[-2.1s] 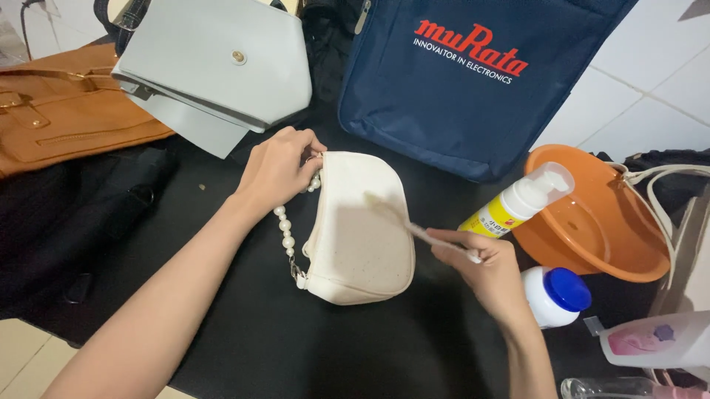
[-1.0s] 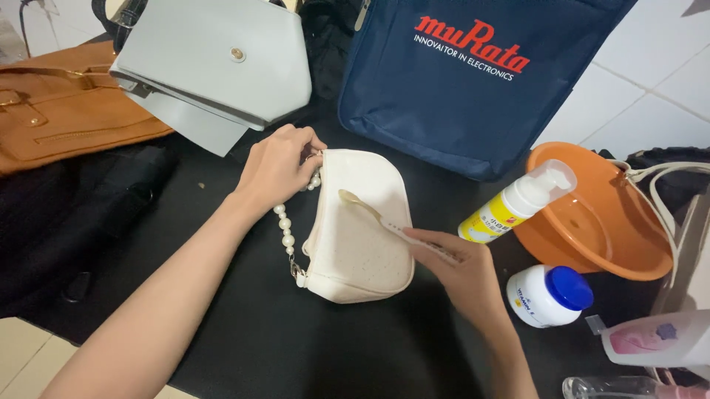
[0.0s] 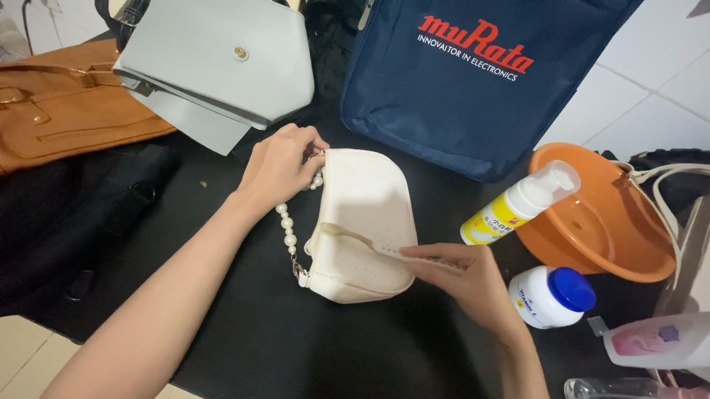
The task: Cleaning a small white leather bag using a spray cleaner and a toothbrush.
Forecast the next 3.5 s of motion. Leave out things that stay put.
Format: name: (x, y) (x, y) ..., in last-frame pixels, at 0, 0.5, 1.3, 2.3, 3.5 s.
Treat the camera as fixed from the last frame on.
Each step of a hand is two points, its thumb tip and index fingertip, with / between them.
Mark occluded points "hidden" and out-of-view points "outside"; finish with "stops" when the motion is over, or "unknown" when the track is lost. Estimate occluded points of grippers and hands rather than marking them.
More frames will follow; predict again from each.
white toothbrush: (390, 250) (413, 241) (430, 246) (434, 246) (444, 245)
right hand: (411, 263)/(404, 244) (432, 253)/(427, 242) (451, 257)/(443, 242) (455, 256)/(445, 243) (464, 259)/(457, 240)

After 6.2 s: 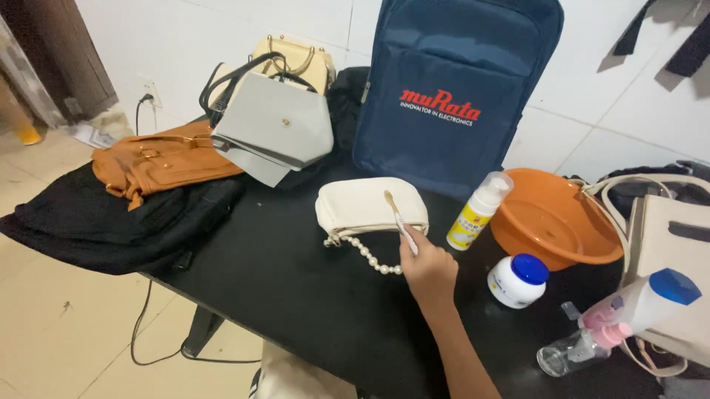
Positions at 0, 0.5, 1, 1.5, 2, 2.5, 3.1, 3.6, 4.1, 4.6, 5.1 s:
small white handbag with pearl strap: (372, 208) (372, 208) (372, 211) (372, 212) (370, 215) (357, 202) (358, 204) (363, 211) (364, 213) (364, 214) (359, 209)
white toothbrush: (401, 224) (415, 221) (405, 225) (364, 216) (400, 210) (361, 216) (364, 214) (383, 214) (399, 213) (405, 211) (379, 210)
right hand: (405, 242)/(406, 232) (416, 241)/(419, 227) (408, 243)/(411, 227) (377, 242)/(373, 222) (407, 231)/(403, 220) (368, 238)/(365, 221) (368, 239)/(371, 217) (382, 235)/(385, 218) (398, 234)/(401, 217) (405, 233)/(406, 214) (386, 237)/(386, 218)

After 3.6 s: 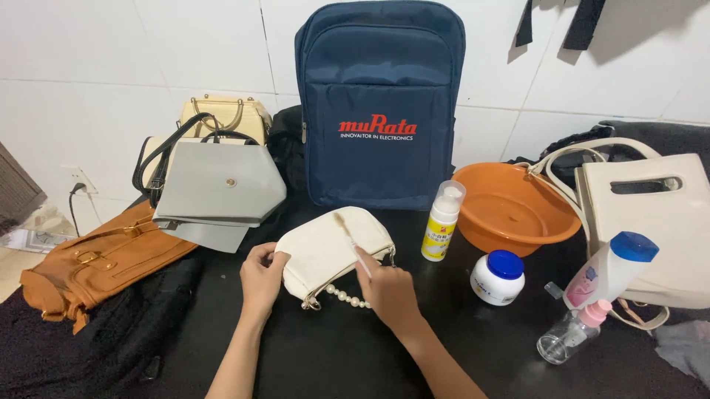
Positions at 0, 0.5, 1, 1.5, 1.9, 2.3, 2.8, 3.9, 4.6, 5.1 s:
small white handbag with pearl strap: (333, 249) (334, 251) (335, 252) (329, 249) (327, 248) (326, 248) (327, 248) (326, 248) (317, 245) (316, 244)
white toothbrush: (354, 246) (369, 241) (374, 237) (349, 244) (324, 261) (371, 239) (338, 253) (355, 250) (358, 246) (360, 245)
left hand: (284, 255)/(282, 248) (285, 257)/(284, 249) (285, 257)/(283, 249) (280, 255)/(278, 248) (277, 254)/(277, 246) (278, 254)/(274, 247) (278, 255)/(275, 248) (276, 254)/(274, 248) (267, 255)/(266, 247) (267, 254)/(262, 246)
right hand: (359, 268)/(357, 250) (374, 261)/(372, 243) (381, 259)/(376, 239) (363, 268)/(358, 249) (338, 285)/(333, 262) (377, 261)/(375, 245) (356, 276)/(348, 258) (367, 270)/(360, 255) (366, 268)/(361, 253) (372, 263)/(368, 251)

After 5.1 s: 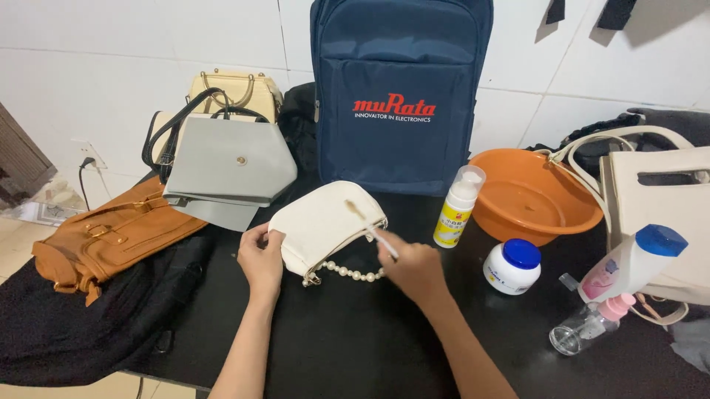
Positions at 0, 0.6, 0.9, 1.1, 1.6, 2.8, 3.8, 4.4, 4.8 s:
small white handbag with pearl strap: (326, 226) (325, 227) (327, 227) (326, 227) (327, 227) (326, 226) (326, 228) (325, 226) (306, 217)
white toothbrush: (372, 229) (340, 244) (381, 224) (339, 248) (379, 225) (334, 248) (377, 229) (379, 228) (330, 252)
left hand: (277, 235)/(272, 227) (275, 236)/(273, 228) (276, 236)/(273, 227) (275, 235)/(274, 227) (277, 236)/(274, 228) (275, 236)/(272, 228) (274, 236)/(273, 227) (274, 237)/(271, 228) (261, 236)/(257, 225)
right hand: (383, 248)/(379, 235) (359, 265)/(348, 246) (389, 244)/(385, 230) (355, 268)/(343, 250) (386, 246)/(382, 231) (351, 271)/(340, 249) (381, 247)/(380, 237) (385, 245)/(381, 237) (346, 269)/(337, 254)

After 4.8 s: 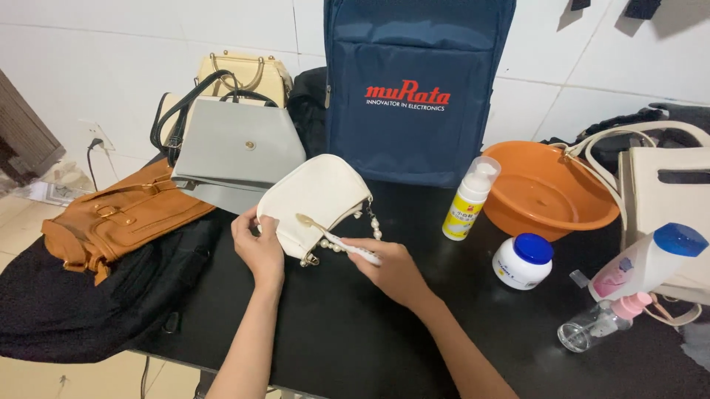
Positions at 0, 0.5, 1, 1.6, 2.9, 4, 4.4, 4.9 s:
white toothbrush: (337, 239) (366, 229) (384, 217) (375, 226) (364, 236) (367, 235) (353, 247) (356, 247)
right hand: (353, 257)/(344, 243) (373, 245)/(368, 233) (389, 234)/(387, 224) (387, 241)/(383, 230) (376, 245)/(371, 232) (376, 247)/(372, 235) (374, 258)/(366, 243) (377, 256)/(370, 244)

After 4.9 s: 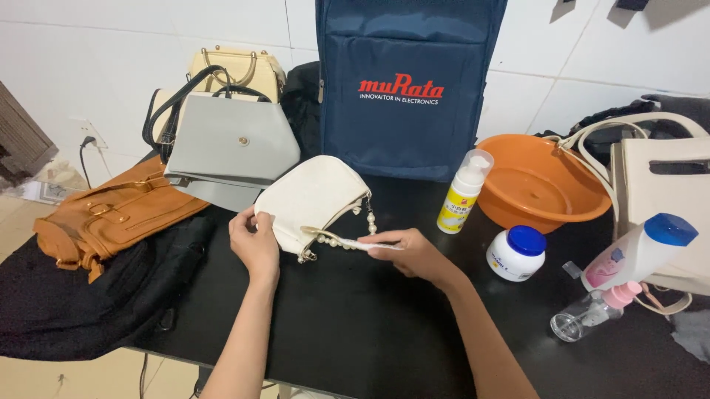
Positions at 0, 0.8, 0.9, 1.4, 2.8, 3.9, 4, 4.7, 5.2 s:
white toothbrush: (351, 242) (373, 222) (381, 215) (359, 231) (369, 217) (380, 212) (383, 211) (369, 219) (346, 233)
right hand: (371, 250)/(365, 238) (381, 234)/(379, 220) (388, 228)/(386, 214) (369, 241)/(364, 227) (375, 233)/(372, 222) (386, 227)/(381, 217) (388, 224)/(383, 214) (378, 232)/(373, 221) (362, 244)/(355, 230)

